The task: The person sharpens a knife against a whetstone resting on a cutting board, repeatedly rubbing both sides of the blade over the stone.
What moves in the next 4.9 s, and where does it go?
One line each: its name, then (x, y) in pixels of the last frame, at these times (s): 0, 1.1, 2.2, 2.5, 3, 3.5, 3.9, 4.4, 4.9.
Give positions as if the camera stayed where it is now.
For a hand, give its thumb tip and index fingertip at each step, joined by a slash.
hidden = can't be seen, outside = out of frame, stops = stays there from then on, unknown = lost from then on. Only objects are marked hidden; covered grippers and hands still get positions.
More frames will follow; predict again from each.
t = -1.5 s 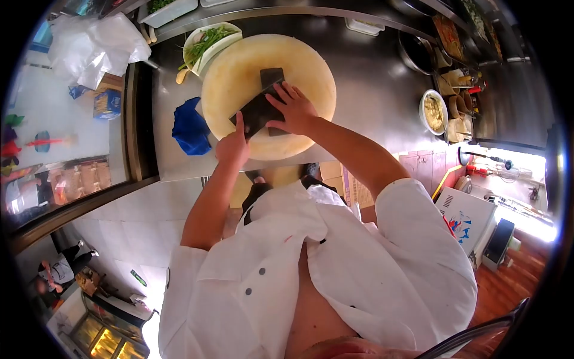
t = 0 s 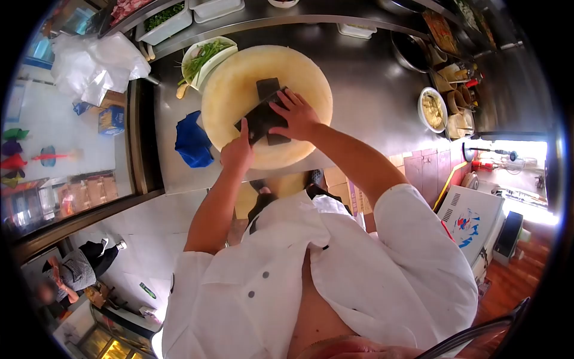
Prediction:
dark rectangular cleaver: (264, 118) (269, 116) (279, 132) (277, 114) (283, 117) (291, 126) (295, 144) stops
left hand: (249, 148)/(243, 121) (251, 141)/(249, 114) (255, 150)/(258, 124) (250, 135)/(257, 108) (256, 136)/(266, 111) (257, 140)/(271, 116) (265, 150)/(280, 128) stops
right hand: (273, 133)/(273, 106) (276, 133)/(281, 104) (286, 145)/(290, 119) (285, 132)/(290, 105) (306, 132)/(297, 111) (311, 137)/(302, 120) (316, 152)/(309, 136) stops

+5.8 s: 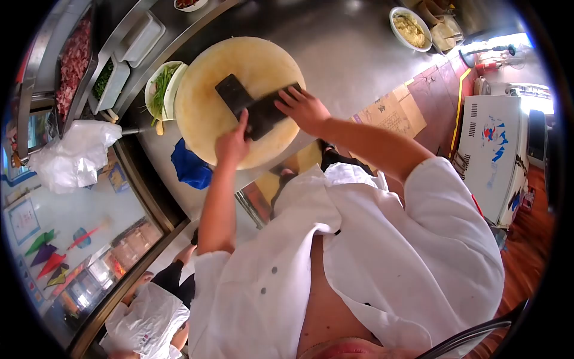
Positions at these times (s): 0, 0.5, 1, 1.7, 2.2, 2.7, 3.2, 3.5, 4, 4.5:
dark rectangular cleaver: (268, 111) (258, 112) (247, 117) (246, 138) (246, 144) (244, 148) (244, 150) (235, 133) (233, 128) (233, 125)
left hand: (245, 138)/(245, 109) (242, 141)/(238, 115) (238, 148)/(227, 123) (244, 169)/(227, 145) (246, 174)/(226, 152) (244, 176)/(227, 155) (245, 177)/(225, 156) (238, 163)/(219, 142) (234, 158)/(216, 136) (233, 157)/(218, 135)
right hand: (291, 112)/(278, 101) (282, 111)/(268, 101) (267, 120)/(254, 101) (257, 147)/(246, 122) unknown

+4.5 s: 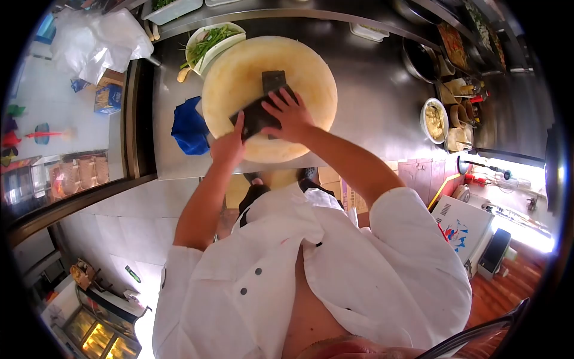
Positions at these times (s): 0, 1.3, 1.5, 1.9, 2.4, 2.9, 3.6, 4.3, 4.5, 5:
dark rectangular cleaver: (260, 115) (276, 122) (278, 106) (285, 102) (295, 107) (302, 110) (294, 125) (276, 121) (269, 105) (261, 108)
left hand: (242, 143)/(241, 115) (251, 145)/(257, 117) (251, 127)/(260, 100) (254, 122)/(268, 96) (260, 120)/(277, 97) (263, 122)/(281, 101) (259, 131)/(278, 109) (249, 136)/(259, 111) (245, 127)/(251, 102) (242, 135)/(242, 107)
right hand: (266, 134)/(266, 106) (278, 139)/(284, 112) (281, 127)/(288, 100) (286, 127)/(295, 100) (312, 130)/(302, 108) (316, 129)/(305, 111) (314, 137)/(303, 120) (292, 137)/(284, 117) (278, 121)/(278, 100) (268, 120)/(267, 100)

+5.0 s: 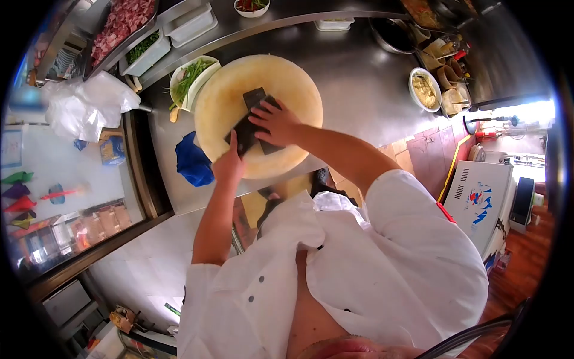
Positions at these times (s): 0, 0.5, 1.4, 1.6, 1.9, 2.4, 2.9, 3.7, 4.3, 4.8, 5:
dark rectangular cleaver: (249, 128) (249, 136) (240, 114) (249, 122) (257, 120) (283, 145) (284, 124) (292, 153) (286, 133) (272, 127) (261, 123)
left hand: (239, 157)/(232, 132) (242, 165)/(232, 140) (255, 144)/(259, 150) (264, 145)/(276, 145) (262, 140)/(273, 135) (251, 136)/(251, 150) (252, 118)/(248, 135) (260, 137)/(255, 152) (254, 125)/(249, 142) (240, 130)/(242, 145) (230, 129)/(234, 143)
right hand: (258, 137)/(253, 119) (258, 152)/(250, 126) (268, 172)/(262, 154) (275, 168)/(273, 144) (281, 161)/(279, 131) (312, 171)/(309, 141) (308, 144)/(308, 122) (314, 168)/(315, 143) (309, 152)/(310, 129) (299, 142)/(294, 120) (290, 135)/(282, 114)

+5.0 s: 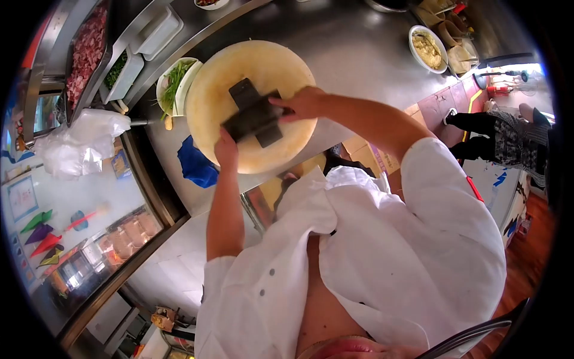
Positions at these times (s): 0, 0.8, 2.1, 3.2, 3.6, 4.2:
dark rectangular cleaver: (253, 116) (239, 131) (269, 144) (281, 121) (272, 93) (258, 103)
left hand: (223, 129)/(232, 139) (216, 146)/(226, 155) (236, 150)/(245, 159) (245, 117)/(245, 134) (212, 112)/(223, 120) (278, 158)/(247, 130)
right hand: (284, 124)/(273, 102) (273, 130)/(257, 112) (297, 147)/(284, 122) (307, 141)/(306, 113) (312, 126)/(310, 104) (262, 152)/(255, 144)

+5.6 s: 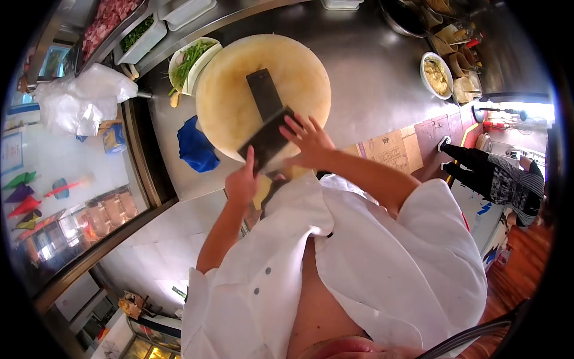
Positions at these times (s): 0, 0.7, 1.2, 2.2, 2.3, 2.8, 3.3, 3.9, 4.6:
dark rectangular cleaver: (266, 140) (286, 119) (297, 120) (252, 125) (247, 114) (243, 111) (227, 108) (256, 122) (296, 132)
left hand: (255, 170)/(250, 144) (259, 142)/(268, 117) (264, 138)/(277, 113) (239, 154)/(235, 129) (236, 144)/(232, 119) (236, 145)/(229, 122) (249, 133)/(255, 131) (224, 121)/(233, 116) (264, 121)/(261, 135)
right hand: (286, 158)/(283, 125) (299, 150)/(306, 116) (302, 150)/(313, 116) (267, 143)/(265, 111) (263, 131)/(261, 100) (254, 116)/(253, 91) (279, 157)/(276, 131) (296, 148)/(286, 118) (329, 161)/(325, 129)

